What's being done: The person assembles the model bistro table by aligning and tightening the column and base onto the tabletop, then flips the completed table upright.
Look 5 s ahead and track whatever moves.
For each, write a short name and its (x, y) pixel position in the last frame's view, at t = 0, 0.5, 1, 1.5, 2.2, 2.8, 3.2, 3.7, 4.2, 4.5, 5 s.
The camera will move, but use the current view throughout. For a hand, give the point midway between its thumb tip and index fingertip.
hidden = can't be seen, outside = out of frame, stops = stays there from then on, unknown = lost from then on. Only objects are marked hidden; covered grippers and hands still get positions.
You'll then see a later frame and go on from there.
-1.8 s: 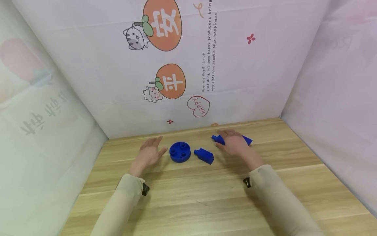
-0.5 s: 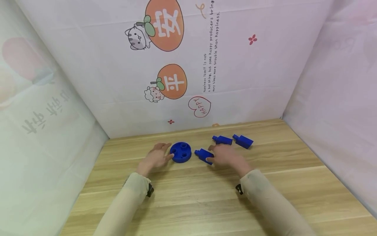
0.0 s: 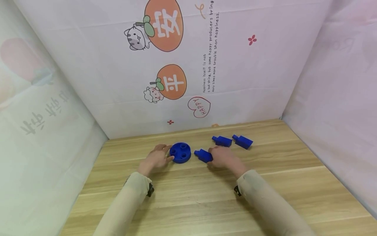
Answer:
blue table leg with threaded tip: (204, 156) (204, 155) (202, 152) (199, 149) (190, 147) (185, 149) (184, 150) (183, 151) (180, 152) stops
right hand: (212, 158) (212, 157) (207, 151) (202, 147) (192, 146) (187, 147) (185, 148) (187, 150) (184, 150) (183, 149) (181, 146)

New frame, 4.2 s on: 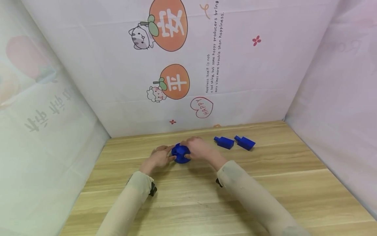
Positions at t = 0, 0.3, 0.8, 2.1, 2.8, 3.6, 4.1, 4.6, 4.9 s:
right hand: (186, 150) (185, 149) (183, 146) (190, 150) (190, 151) (196, 149) (204, 147) (209, 146) (211, 145)

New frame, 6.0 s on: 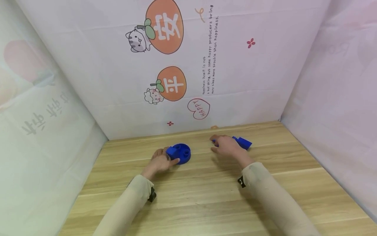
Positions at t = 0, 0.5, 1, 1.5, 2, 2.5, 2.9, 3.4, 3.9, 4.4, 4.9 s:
blue table leg with threaded tip: (216, 143) (218, 141) (218, 142) (218, 143) (217, 142) (215, 141) (211, 141) (202, 141) (196, 143) (193, 146) (189, 147)
right hand: (215, 144) (220, 142) (224, 142) (227, 147) (225, 144) (221, 140) (217, 139) (209, 140) (202, 143) (196, 147) (193, 148)

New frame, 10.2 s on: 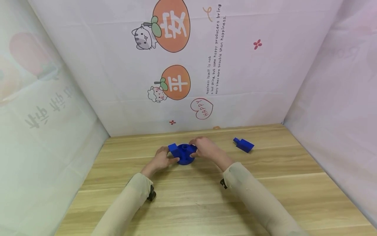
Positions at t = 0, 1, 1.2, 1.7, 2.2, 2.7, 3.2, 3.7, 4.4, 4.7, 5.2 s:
blue table leg with threaded tip: (174, 150) (175, 150) (175, 149) (175, 149) (176, 146) (176, 143) (177, 140) (177, 139) (179, 138) (181, 139) (182, 139)
blue table leg with threaded tip: (191, 151) (191, 152) (190, 153) (190, 153) (187, 153) (184, 153) (180, 153) (178, 152) (175, 151) stops
right hand: (193, 151) (209, 148) (212, 147) (217, 147) (219, 148) (222, 147) (224, 147) (227, 146) (234, 144) (238, 143) (246, 142)

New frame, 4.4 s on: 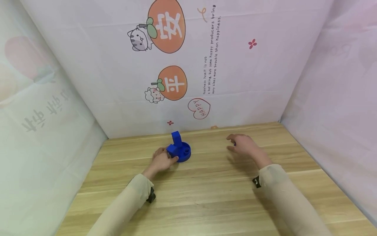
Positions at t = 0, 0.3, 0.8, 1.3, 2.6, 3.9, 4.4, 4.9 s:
blue table leg with threaded tip: (234, 142) (235, 142) (238, 142) (238, 142) (236, 139) (220, 140) (210, 141) (203, 141)
right hand: (231, 143) (235, 142) (243, 141) (247, 142) (244, 140) (226, 139) (217, 141) (210, 141)

